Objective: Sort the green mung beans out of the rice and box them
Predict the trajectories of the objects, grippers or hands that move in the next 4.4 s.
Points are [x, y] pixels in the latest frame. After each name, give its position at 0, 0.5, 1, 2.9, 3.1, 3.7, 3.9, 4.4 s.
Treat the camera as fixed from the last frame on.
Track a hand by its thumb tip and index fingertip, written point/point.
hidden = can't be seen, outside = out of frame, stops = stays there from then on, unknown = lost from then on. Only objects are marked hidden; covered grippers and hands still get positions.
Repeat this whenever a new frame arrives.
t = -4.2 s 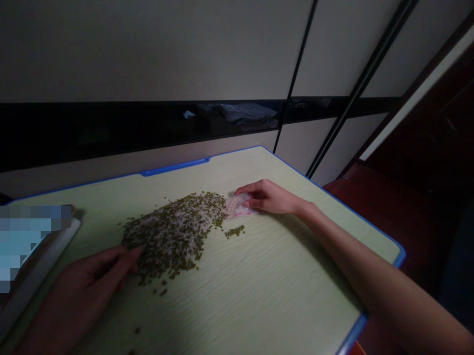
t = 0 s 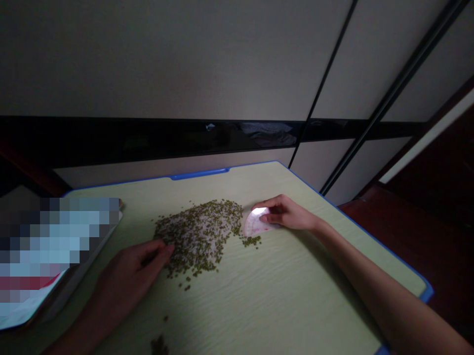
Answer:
clear pink plastic protractor: [257, 223] [259, 223] [253, 227] [244, 228] [273, 217] [273, 257] [266, 264] [256, 292]
small bunch of green mung beans: [253, 242] [253, 242] [253, 242] [253, 242] [253, 242] [253, 242] [260, 288] [250, 312]
right hand: [262, 221]/[249, 216] [262, 222]/[251, 218] [258, 225]/[246, 220] [246, 233]/[235, 219] [272, 216]/[266, 205] [282, 260]/[276, 247] [276, 270]/[269, 254] [262, 293]/[259, 273]

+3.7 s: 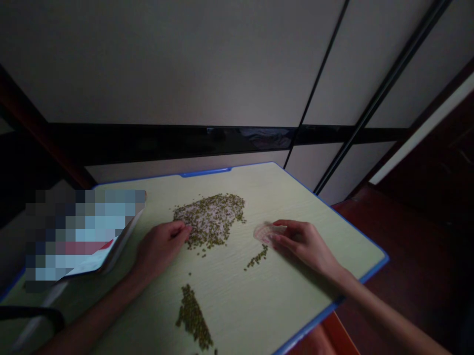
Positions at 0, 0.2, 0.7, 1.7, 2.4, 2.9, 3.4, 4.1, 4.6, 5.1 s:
clear pink plastic protractor: [268, 236] [263, 241] [255, 259] [223, 286] [279, 299] [246, 308] [221, 313] [260, 194] [260, 207] [255, 213]
small bunch of green mung beans: [258, 258] [257, 259] [250, 274] [217, 305] [219, 307] [219, 307] [206, 314] hidden hidden hidden
right hand: [275, 236]/[271, 229] [270, 243]/[265, 234] [260, 258]/[257, 247] [228, 283]/[227, 266] [284, 294]/[283, 275] [250, 296]/[251, 274] [227, 303]/[224, 278] [259, 190]/[256, 184] [260, 205]/[256, 201] [257, 211]/[250, 208]

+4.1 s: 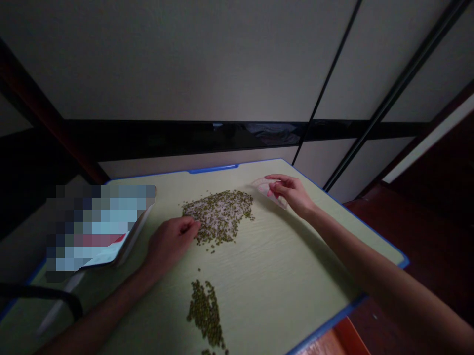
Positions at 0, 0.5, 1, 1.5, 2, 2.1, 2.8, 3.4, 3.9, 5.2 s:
clear pink plastic protractor: [269, 190] [268, 204] [263, 210] [259, 216] [266, 228] [266, 233] [273, 207] [265, 208] stops
right hand: [268, 186]/[265, 181] [269, 202]/[265, 198] [266, 208]/[259, 204] [260, 213]/[252, 212] [266, 228]/[268, 222] [265, 233]/[270, 225] [273, 206]/[278, 207] [270, 206]/[263, 206] stops

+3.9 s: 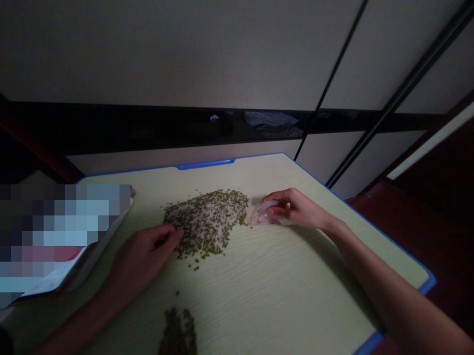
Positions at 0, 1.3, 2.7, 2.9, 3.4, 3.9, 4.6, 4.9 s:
right hand: [270, 213]/[261, 213] [267, 213]/[258, 213] [269, 209]/[264, 208] [268, 209]/[262, 207] [271, 204]/[265, 202] [269, 207]/[263, 207] [266, 204]/[260, 202] [267, 207]/[261, 207]

